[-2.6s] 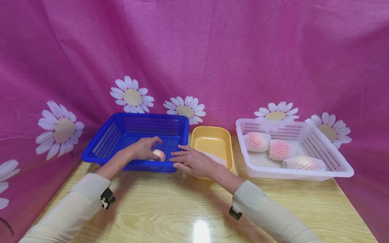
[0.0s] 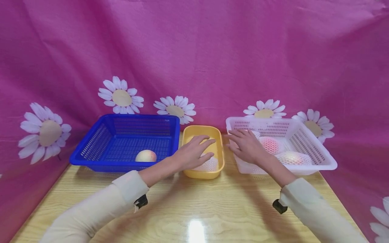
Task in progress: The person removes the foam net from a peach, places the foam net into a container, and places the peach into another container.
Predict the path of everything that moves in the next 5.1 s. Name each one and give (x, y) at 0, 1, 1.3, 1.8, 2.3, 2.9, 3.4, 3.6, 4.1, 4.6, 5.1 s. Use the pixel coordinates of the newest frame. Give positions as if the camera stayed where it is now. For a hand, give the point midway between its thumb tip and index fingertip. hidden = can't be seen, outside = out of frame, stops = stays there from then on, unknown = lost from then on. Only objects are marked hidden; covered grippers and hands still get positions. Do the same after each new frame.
left hand: (216, 146) (238, 155) (243, 157) (248, 160) (251, 163) stops
right hand: (227, 140) (245, 140) (250, 140) (255, 140) (257, 142) (260, 142) (266, 144) stops

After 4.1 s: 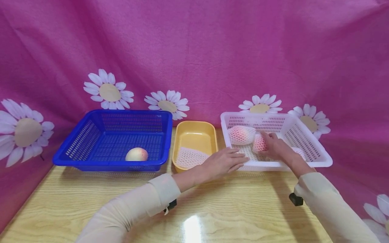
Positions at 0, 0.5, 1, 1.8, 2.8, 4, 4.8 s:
red-pink peach: (262, 144) (261, 144) (262, 143) (266, 135) (268, 133) (250, 136) (241, 139)
white foam net: (261, 144) (260, 144) (260, 143) (265, 135) (267, 132) (249, 136) (240, 139)
left hand: (246, 161) (246, 161) (246, 161) (246, 161) (246, 161) (246, 161) (232, 161)
right hand: (258, 141) (258, 144) (258, 142) (263, 135) (266, 132) (249, 136) (241, 138)

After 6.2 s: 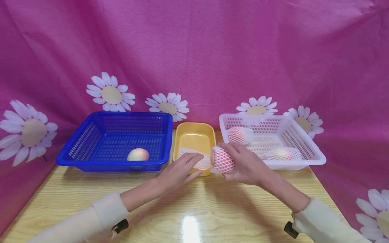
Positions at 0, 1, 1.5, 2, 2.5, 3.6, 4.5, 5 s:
red-pink peach: (223, 160) (214, 175) (212, 183) (209, 187) (209, 188) (206, 188) stops
white foam net: (222, 160) (213, 175) (210, 183) (208, 187) (207, 188) (206, 188) stops
left hand: (205, 163) (203, 170) (202, 175) (201, 177) (200, 179) (199, 180) (196, 180) (190, 179)
right hand: (222, 158) (214, 173) (212, 179) (210, 184) (208, 185) (205, 184) (210, 184) (216, 181)

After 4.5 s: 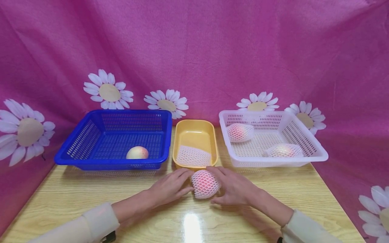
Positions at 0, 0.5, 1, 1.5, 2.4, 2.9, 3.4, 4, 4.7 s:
left hand: (196, 178) (190, 178) (181, 179) (174, 182) (161, 185) (161, 185) (168, 186) (177, 187) (187, 185)
right hand: (210, 182) (217, 180) (223, 180) (228, 182) (235, 185) (237, 186) (234, 183) (225, 181) (214, 182)

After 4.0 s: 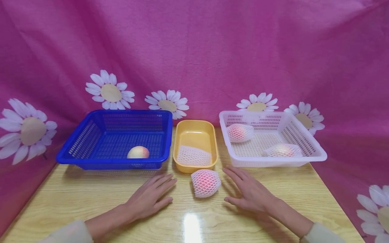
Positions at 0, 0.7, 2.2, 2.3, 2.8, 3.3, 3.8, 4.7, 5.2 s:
red-pink peach: (206, 183) (206, 183) (207, 182) (207, 181) (208, 175) (208, 166) (207, 162) (201, 163) (190, 161)
white foam net: (205, 183) (205, 183) (205, 182) (205, 182) (207, 175) (207, 167) (206, 162) (202, 163) (201, 159)
left hand: (178, 187) (187, 185) (192, 178) (192, 177) (192, 168) (193, 163) (197, 161) (201, 165) (195, 163)
right hand: (225, 180) (214, 182) (207, 180) (208, 179) (209, 172) (210, 164) (209, 160) (203, 160) (204, 155)

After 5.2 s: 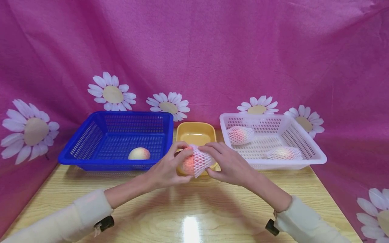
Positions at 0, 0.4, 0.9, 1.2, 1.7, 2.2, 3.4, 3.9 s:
red-pink peach: (191, 163) (185, 161) (176, 161) (173, 161) (171, 161) (170, 160) (167, 156) (159, 151)
white foam net: (202, 161) (203, 154) (199, 147) (197, 144) (195, 142) (196, 137) (194, 149) (196, 146)
left hand: (196, 164) (190, 163) (182, 162) (179, 163) (177, 163) (176, 162) (172, 158) (165, 153)
right hand: (205, 157) (208, 152) (205, 145) (203, 142) (200, 140) (203, 136) (196, 150) (194, 145)

